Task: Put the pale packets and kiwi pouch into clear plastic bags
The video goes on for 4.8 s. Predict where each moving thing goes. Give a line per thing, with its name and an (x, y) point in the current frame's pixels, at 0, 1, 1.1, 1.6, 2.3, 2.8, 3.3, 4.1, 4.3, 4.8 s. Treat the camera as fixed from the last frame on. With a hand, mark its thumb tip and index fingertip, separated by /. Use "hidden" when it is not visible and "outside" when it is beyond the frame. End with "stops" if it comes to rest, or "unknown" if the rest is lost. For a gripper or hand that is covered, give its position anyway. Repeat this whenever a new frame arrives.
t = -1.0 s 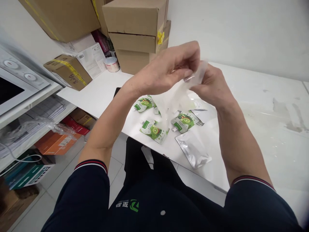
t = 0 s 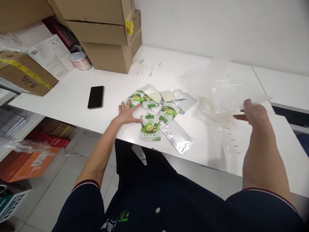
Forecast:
clear plastic bag: (227, 93) (154, 98) (145, 100) (129, 112) (127, 116) (127, 116) (123, 116) (130, 105) stops
pale packet with silver back: (178, 137) (178, 137) (178, 137) (191, 147) (145, 124) (137, 126) (131, 128) (132, 111) stops
left hand: (143, 122)/(139, 104) (143, 112)/(146, 110) (135, 112)/(139, 110) (126, 142)/(131, 136) (120, 143)/(123, 139) (124, 143)/(123, 136) (119, 138)/(123, 134) (117, 102)/(119, 106) stops
right hand: (243, 99)/(245, 105) (167, 107)/(163, 108) (166, 106)/(163, 107) (185, 163)/(188, 145) (151, 122)/(153, 123) (141, 127)/(144, 122) (149, 142)/(140, 124) (139, 108)/(142, 106) (140, 107)/(142, 107) (141, 108)/(145, 108)

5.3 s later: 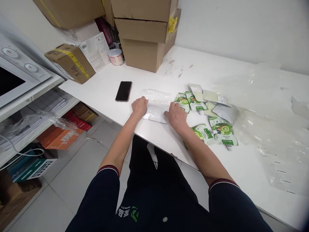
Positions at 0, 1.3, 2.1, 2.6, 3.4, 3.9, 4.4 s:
clear plastic bag: (157, 106) (148, 106) (148, 105) (154, 116) (155, 120) (153, 124) (142, 113)
pale packet with silver back: (156, 112) (149, 106) (148, 105) (154, 118) (155, 122) (153, 124) (142, 113)
left hand: (147, 100)/(146, 103) (136, 107)/(135, 108) (136, 106)/(136, 113) (147, 108)/(146, 110) (151, 109)/(150, 101) (147, 112)/(147, 113) (144, 102)/(145, 98)
right hand: (164, 112)/(168, 108) (163, 103)/(163, 106) (150, 114)/(153, 107) (158, 104)/(162, 98) (161, 108)/(157, 100) (160, 111)/(158, 111) (150, 102)/(150, 101)

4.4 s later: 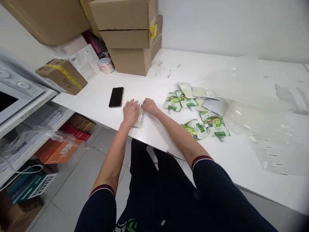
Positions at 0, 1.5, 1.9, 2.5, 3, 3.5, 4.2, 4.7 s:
pale packet with silver back: (215, 106) (162, 115) (155, 115) (126, 114) (131, 120) (157, 129) (154, 131) (158, 129)
clear plastic bag: hidden (244, 128) (273, 89) (182, 89) (161, 115) (163, 121) (161, 119) (159, 116)
left hand: (137, 106)/(138, 101) (165, 117)/(162, 116) (155, 117)/(156, 114) (125, 121)/(129, 115) (128, 125)/(129, 120) (153, 121)/(153, 116) (140, 142)/(144, 137) (143, 129)/(145, 129)
right hand: (143, 105)/(144, 104) (235, 112)/(242, 113) outside (179, 55)/(169, 57) (145, 148)/(141, 144) (175, 132)/(163, 124) (157, 145)/(156, 131) (177, 133)/(169, 131)

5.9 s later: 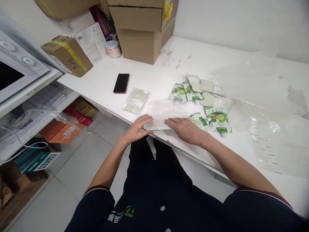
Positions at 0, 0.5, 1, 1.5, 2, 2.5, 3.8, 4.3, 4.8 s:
pale packet with silver back: (159, 123) (161, 109) (158, 112) (159, 124) (160, 123) (160, 123) (155, 104) (152, 98) (150, 102)
clear plastic bag: (165, 115) (164, 109) (162, 109) (160, 119) (161, 116) (161, 117) (155, 104) (152, 98) (150, 102)
left hand: (152, 130)/(153, 119) (148, 111)/(148, 112) (146, 121)/(148, 115) (160, 109)/(152, 110) (154, 105)/(150, 101) (155, 104)/(157, 101) (158, 113)/(154, 104) (155, 109)/(155, 102) (155, 110)/(155, 103)
right hand: (176, 126)/(164, 122) (167, 105)/(174, 100) (160, 111)/(160, 109) (166, 128)/(158, 128) (169, 105)/(169, 105) (166, 108)/(166, 99) (158, 104)/(162, 100) unknown

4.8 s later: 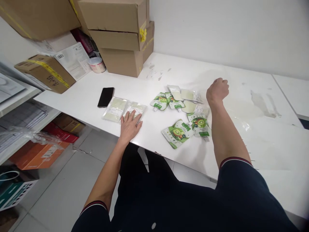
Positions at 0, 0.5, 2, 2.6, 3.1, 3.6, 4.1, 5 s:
green kiwi pouch: (178, 133) (178, 133) (167, 138) (159, 138) (160, 131) (155, 121) (160, 128) (160, 126)
clear plastic bag: (210, 97) (173, 85) (150, 120) (148, 120) (150, 113) (147, 111) (149, 120) (153, 125)
left hand: (141, 122)/(141, 114) (142, 119)/(135, 109) (144, 146)/(146, 139) (144, 147)/(156, 143) (149, 129)/(146, 133) (146, 132)/(152, 119) (146, 132)/(152, 125) (157, 135)/(159, 124)
right hand: (216, 82)/(214, 83) (202, 81)/(197, 85) (175, 134)/(171, 131) (164, 136)/(161, 127) (173, 128)/(170, 127) (166, 114)/(166, 111) (171, 137)/(165, 125) (165, 119)/(167, 114)

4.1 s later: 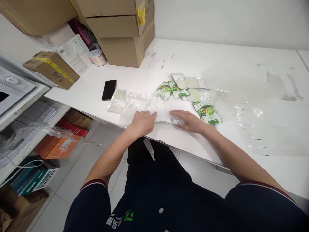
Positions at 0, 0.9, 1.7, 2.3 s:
green kiwi pouch: (163, 117) (163, 115) (164, 122) (153, 107)
clear plastic bag: (152, 110) (156, 114) (163, 120) (152, 106)
left hand: (149, 121)/(156, 114) (160, 124)/(162, 113) (147, 116)/(154, 105) (143, 99)/(147, 97)
right hand: (175, 125)/(169, 114) (168, 108)/(170, 102) (168, 121)/(164, 116) (156, 101)/(157, 97)

